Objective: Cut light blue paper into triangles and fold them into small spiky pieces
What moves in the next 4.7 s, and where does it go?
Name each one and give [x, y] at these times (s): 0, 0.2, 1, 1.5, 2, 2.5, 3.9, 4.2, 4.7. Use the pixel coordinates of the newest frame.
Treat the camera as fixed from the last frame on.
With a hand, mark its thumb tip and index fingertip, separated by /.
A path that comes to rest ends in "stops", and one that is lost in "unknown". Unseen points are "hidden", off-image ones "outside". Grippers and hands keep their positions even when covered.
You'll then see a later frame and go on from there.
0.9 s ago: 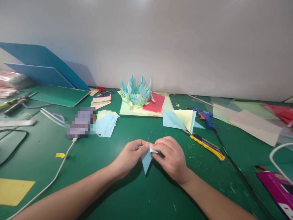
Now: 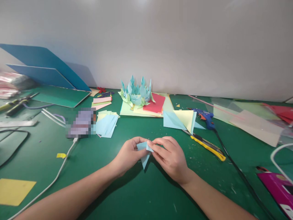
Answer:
left hand: [155, 150]/[150, 145] [155, 149]/[150, 144] [152, 143]/[150, 143] [151, 141]/[148, 142] [150, 139]/[147, 140] [152, 143]/[150, 141] [152, 150]/[150, 138] [153, 149]/[150, 141] [150, 142]/[147, 140]
right hand: [155, 148]/[146, 143] [155, 148]/[147, 145] [155, 148]/[148, 146] [156, 146]/[149, 143] [149, 147]/[151, 141] [150, 147]/[152, 142] [151, 144]/[151, 147] [154, 143]/[152, 146] [150, 148]/[152, 140]

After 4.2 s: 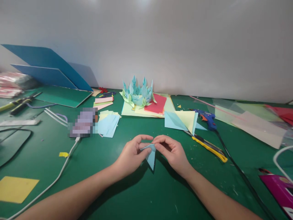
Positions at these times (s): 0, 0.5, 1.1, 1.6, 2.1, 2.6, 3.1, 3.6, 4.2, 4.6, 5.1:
light blue folded paper piece: [151, 156] [148, 149] [151, 157] [145, 154] [147, 144] [149, 142] [147, 141] [149, 142] [148, 143] stops
left hand: [155, 149]/[152, 141] [152, 142]/[148, 140] [153, 146]/[148, 148] [152, 143]/[146, 147] [150, 138]/[145, 135] [147, 138]/[147, 137] [146, 138]/[145, 136] [150, 144]/[148, 139] [153, 148]/[150, 140] [150, 149]/[150, 141] [149, 147]/[151, 143]
right hand: [155, 144]/[154, 147] [151, 148]/[154, 140] [152, 148]/[154, 154] [150, 151]/[150, 152] [152, 147]/[155, 143] [152, 147]/[156, 145] [152, 147]/[154, 146] [154, 145]/[155, 149] [153, 147]/[153, 149] [151, 148]/[152, 151] [151, 148]/[151, 151]

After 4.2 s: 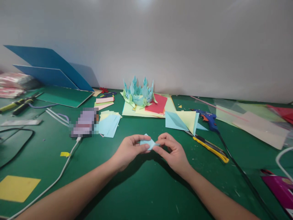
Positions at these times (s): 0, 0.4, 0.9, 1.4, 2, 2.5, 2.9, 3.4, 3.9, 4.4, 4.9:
left hand: [154, 148]/[151, 140] [151, 149]/[151, 141] [150, 147]/[152, 142] [152, 145]/[152, 143] [153, 145]/[152, 141] [154, 146]/[152, 141] [154, 148]/[153, 143] [156, 149]/[154, 144] [153, 144]/[150, 139] [155, 147]/[152, 141] [154, 146]/[148, 135]
right hand: [153, 146]/[154, 149] [152, 147]/[153, 150] [152, 148]/[152, 151] [150, 149]/[151, 151] [151, 148]/[153, 151] [153, 147]/[156, 151] [154, 147]/[158, 150] [154, 147]/[159, 151] [149, 151]/[155, 156] [153, 149]/[151, 161] [155, 148]/[152, 161]

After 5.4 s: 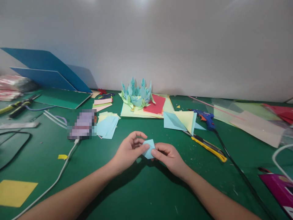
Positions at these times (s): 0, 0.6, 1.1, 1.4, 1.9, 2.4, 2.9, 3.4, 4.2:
left hand: [153, 146]/[146, 140] [154, 151]/[149, 146] [150, 146]/[144, 140] [148, 146]/[148, 144] [149, 147]/[148, 145] [152, 150]/[145, 146] [154, 148]/[146, 141] [154, 149]/[145, 141] [152, 143]/[141, 139]
right hand: [151, 150]/[154, 161] [153, 145]/[156, 151] [153, 147]/[155, 143] [152, 146]/[151, 144] [153, 146]/[153, 148] [152, 147]/[153, 149] [152, 149]/[158, 144] [153, 149]/[157, 147] [151, 151]/[156, 145]

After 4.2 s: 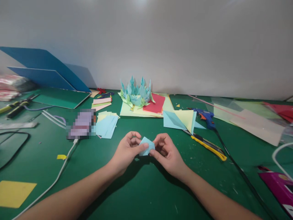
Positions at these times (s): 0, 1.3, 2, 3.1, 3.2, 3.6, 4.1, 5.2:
left hand: [151, 143]/[140, 139] [150, 139]/[152, 145] [156, 150]/[152, 144] [153, 149]/[151, 148] [153, 149]/[151, 147] [152, 146]/[145, 141] [151, 149]/[146, 140] [148, 142]/[149, 140]
right hand: [150, 151]/[155, 145] [154, 144]/[152, 146] [154, 144]/[156, 148] [152, 146]/[153, 148] [152, 146]/[153, 148] [153, 146]/[151, 141] [152, 149]/[151, 141] [154, 145]/[151, 144]

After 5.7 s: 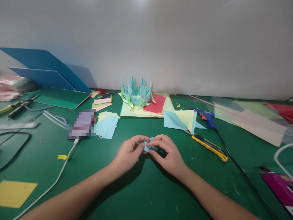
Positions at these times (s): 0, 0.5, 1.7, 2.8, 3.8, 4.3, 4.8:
light blue folded paper piece: [148, 146] [149, 150] [151, 151] [154, 151] [147, 144] stops
left hand: [149, 144]/[150, 141] [152, 146]/[152, 142] [152, 150]/[154, 146] [157, 152]/[150, 146] [153, 143]/[148, 146] [152, 142]/[150, 146] [154, 143]/[154, 147]
right hand: [151, 149]/[147, 147] [150, 147]/[150, 149] [152, 147]/[154, 151] [153, 148]/[155, 140] [154, 145]/[155, 145] [152, 146]/[147, 146] [153, 146]/[150, 147]

